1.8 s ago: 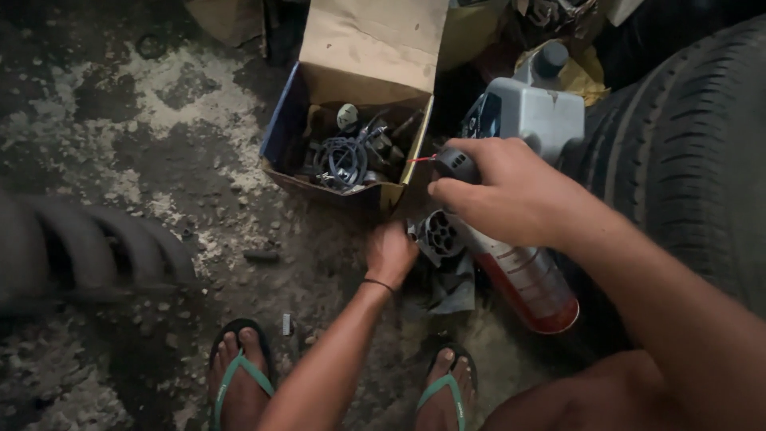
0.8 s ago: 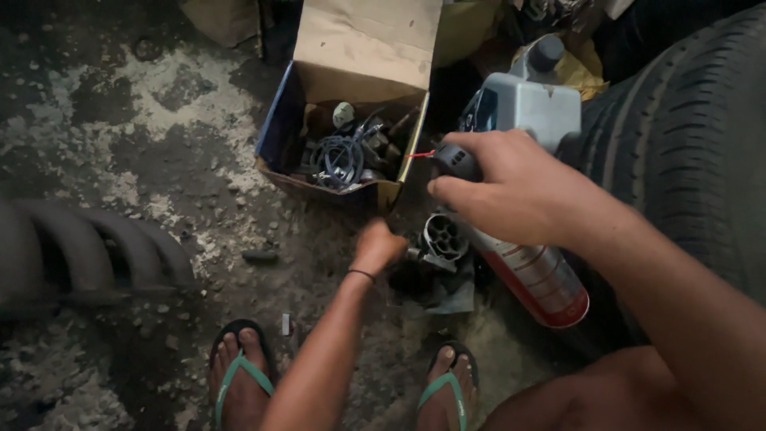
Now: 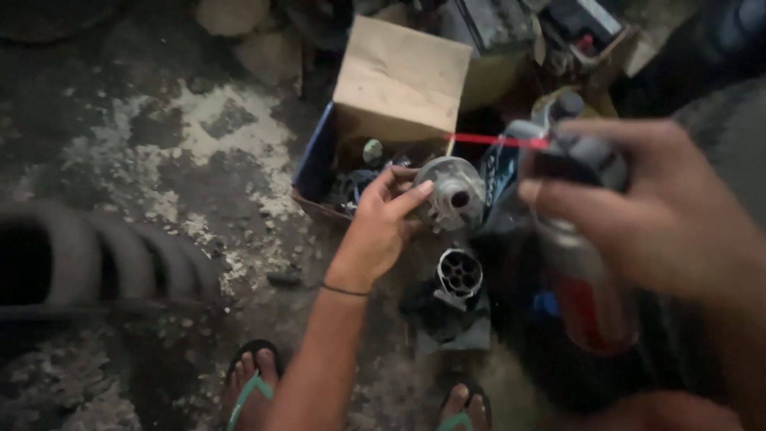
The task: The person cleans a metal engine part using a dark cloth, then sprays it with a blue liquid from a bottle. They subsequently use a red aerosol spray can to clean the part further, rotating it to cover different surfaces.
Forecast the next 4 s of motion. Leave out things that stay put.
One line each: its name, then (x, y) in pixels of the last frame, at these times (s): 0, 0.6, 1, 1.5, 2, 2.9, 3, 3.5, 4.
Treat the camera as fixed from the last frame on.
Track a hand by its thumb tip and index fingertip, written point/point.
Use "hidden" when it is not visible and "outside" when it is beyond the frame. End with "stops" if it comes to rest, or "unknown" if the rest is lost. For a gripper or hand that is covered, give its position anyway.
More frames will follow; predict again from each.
red aerosol spray can with straw: (584, 245) (577, 270) (551, 262) (552, 265) (556, 273) (559, 269) (557, 273) (554, 275) (561, 274)
round silver metal engine cover with spout: (450, 194) (420, 165) (405, 155) (406, 152) (405, 162) (415, 165) (416, 167) (416, 169) (418, 177)
left hand: (429, 185)/(419, 180) (390, 155)/(412, 151) (389, 174)/(387, 137) (416, 187)/(393, 131) (364, 163)/(389, 143) (403, 171)/(403, 141) (384, 162)/(406, 141) (384, 167)/(390, 145) (407, 184)/(396, 129)
right hand: (524, 195)/(523, 205) (493, 234)/(512, 257) (471, 235)/(504, 251) (468, 241)/(485, 260) (472, 250)/(485, 270) (479, 232)/(498, 245) (479, 237)/(491, 253) (482, 241)/(498, 254) (486, 231)/(491, 243)

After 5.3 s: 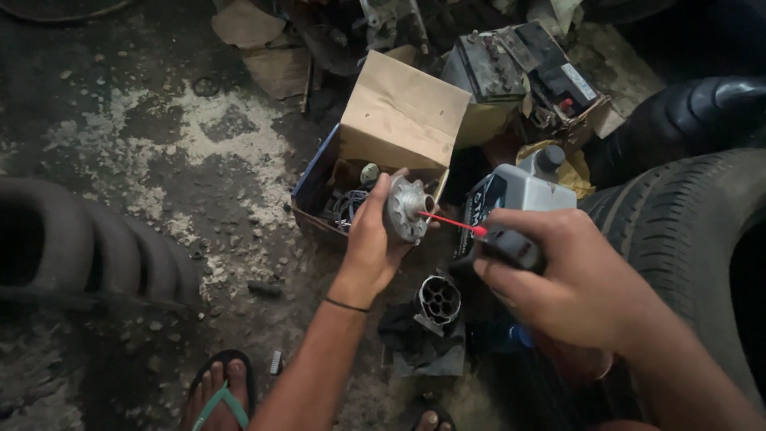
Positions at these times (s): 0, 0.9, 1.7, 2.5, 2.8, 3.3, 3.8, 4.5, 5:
left hand: (384, 177)/(409, 169) (398, 180)/(419, 190) (411, 198)/(429, 181) (406, 196)/(428, 188) (388, 180)/(422, 175) (373, 178)/(412, 176) (371, 178)/(416, 178) (384, 179)/(414, 178) (373, 176)/(401, 178)
right hand: (478, 267)/(489, 286) (484, 257)/(487, 271) (481, 259)/(480, 273) (482, 260)/(490, 277) (482, 256)/(496, 272) (479, 263)/(489, 282) (484, 260)/(491, 276) (478, 273)/(482, 290) (480, 262)/(487, 277)

